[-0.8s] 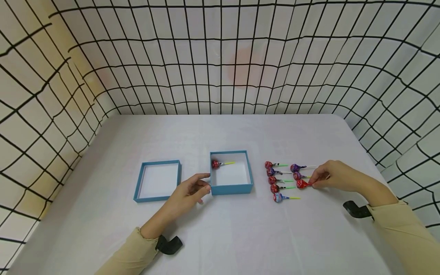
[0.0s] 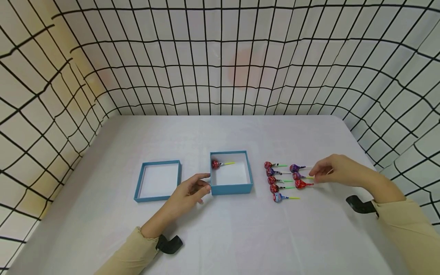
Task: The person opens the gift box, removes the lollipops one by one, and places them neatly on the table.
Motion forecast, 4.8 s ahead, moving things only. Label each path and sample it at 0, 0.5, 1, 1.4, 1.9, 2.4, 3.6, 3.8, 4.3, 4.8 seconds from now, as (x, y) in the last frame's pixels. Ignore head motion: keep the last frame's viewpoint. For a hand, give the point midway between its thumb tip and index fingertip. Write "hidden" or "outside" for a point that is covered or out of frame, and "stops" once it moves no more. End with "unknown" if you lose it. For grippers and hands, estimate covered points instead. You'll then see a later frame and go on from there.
red lollipop with yellow stick: (217, 164) (217, 164) (217, 164) (217, 164) (217, 164) (217, 164) (220, 175) stops
right hand: (313, 179) (305, 169) (280, 159) (259, 157) (239, 159) (231, 165) (233, 178) stops

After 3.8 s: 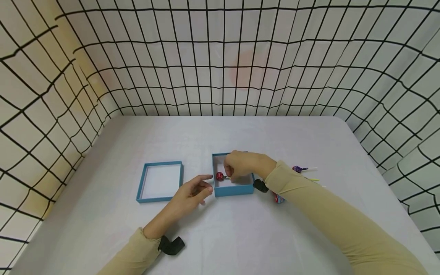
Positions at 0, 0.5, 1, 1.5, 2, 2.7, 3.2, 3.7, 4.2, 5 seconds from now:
red lollipop with yellow stick: (221, 176) (221, 178) (219, 177) (221, 172) (226, 167) (243, 164) (263, 168) (282, 179) (301, 193) (307, 198)
right hand: (234, 180) (234, 179) (234, 177) (235, 174) (240, 169) (257, 167) (276, 172) (297, 183) (312, 195) (319, 199)

